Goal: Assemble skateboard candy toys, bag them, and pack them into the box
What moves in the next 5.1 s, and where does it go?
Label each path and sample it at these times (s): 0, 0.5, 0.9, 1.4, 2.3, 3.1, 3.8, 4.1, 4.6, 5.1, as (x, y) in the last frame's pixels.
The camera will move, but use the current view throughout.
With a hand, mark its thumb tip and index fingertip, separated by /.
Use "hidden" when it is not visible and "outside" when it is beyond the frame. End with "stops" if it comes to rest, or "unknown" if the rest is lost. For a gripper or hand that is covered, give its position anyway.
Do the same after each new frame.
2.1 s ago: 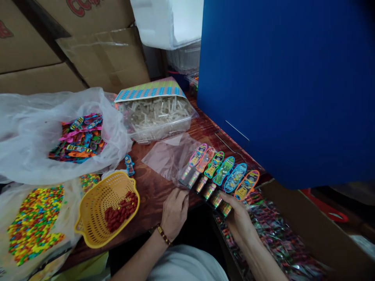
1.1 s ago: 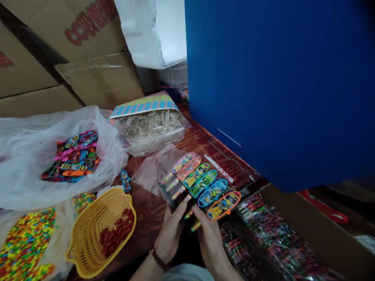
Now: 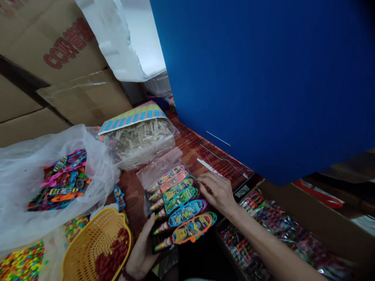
stack of skateboard candy toys: (179, 208) (177, 211) (175, 214) (179, 208) (184, 204) (186, 202) (177, 201) (178, 203) (174, 200) (173, 199)
clear plastic bag: (163, 176) (170, 170) (172, 173) (176, 173) (178, 174) (180, 177) (180, 174) (181, 176) (178, 178) (178, 179)
right hand: (200, 184)/(195, 183) (203, 187)/(198, 188) (206, 192)/(202, 193) (209, 202)/(205, 205) (207, 191)/(204, 189) (216, 206)/(211, 197) (210, 198)/(207, 199) (210, 201)/(209, 204) (200, 191)/(200, 195) (206, 201)/(204, 202)

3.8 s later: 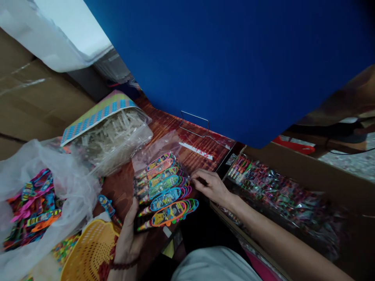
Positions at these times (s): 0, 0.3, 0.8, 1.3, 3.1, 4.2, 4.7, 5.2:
stack of skateboard candy toys: (163, 193) (165, 194) (161, 193) (160, 192) (167, 190) (155, 181) (140, 184) (139, 184)
clear plastic bag: (159, 166) (162, 167) (158, 171) (159, 171) (162, 171) (152, 171) (140, 185) (139, 184)
right hand: (194, 181)/(192, 184) (195, 184)/(194, 187) (182, 179)/(184, 181) (192, 185)/(189, 187) (194, 198)/(191, 197) (182, 179)/(180, 180) (157, 156)/(162, 152) (163, 166)/(168, 160)

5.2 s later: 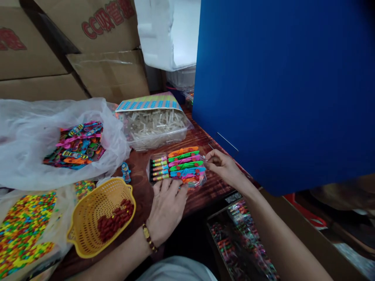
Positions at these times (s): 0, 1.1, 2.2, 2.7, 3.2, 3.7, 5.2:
stack of skateboard candy toys: (178, 167) (181, 169) (181, 164) (186, 172) (186, 171) (182, 170) (175, 165)
clear plastic bag: (178, 167) (182, 169) (182, 165) (186, 172) (186, 171) (182, 169) (175, 160)
left hand: (184, 195)/(188, 190) (202, 207)/(206, 185) (191, 184)/(204, 179) (188, 152)/(192, 147) (188, 148)/(195, 144) (151, 170)/(155, 164) (157, 165)/(158, 154)
right hand: (204, 163)/(207, 161) (209, 166)/(209, 160) (202, 158)/(205, 156) (203, 156)/(203, 154) (206, 145)/(204, 149) (210, 158)/(206, 154) (191, 165)/(188, 141)

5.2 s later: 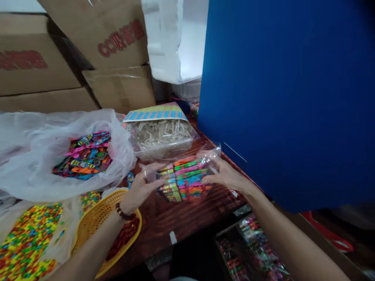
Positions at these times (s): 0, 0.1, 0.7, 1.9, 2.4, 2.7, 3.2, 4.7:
stack of skateboard candy toys: (184, 180) (184, 180) (189, 180) (187, 184) (182, 178) (181, 179) (257, 225) (253, 280)
clear plastic bag: (184, 175) (184, 175) (189, 188) (187, 184) (182, 178) (181, 179) (257, 225) (253, 280)
left hand: (166, 180)/(166, 167) (166, 180)/(167, 172) (155, 201)/(168, 195) (175, 192)/(184, 165) (176, 179)/(185, 153) (181, 170)/(189, 146) (247, 215)/(257, 174) (235, 276)/(253, 266)
right hand: (202, 181)/(197, 155) (203, 182)/(198, 162) (218, 187)/(209, 183) (191, 195)/(203, 159) (186, 182)/(199, 159) unknown

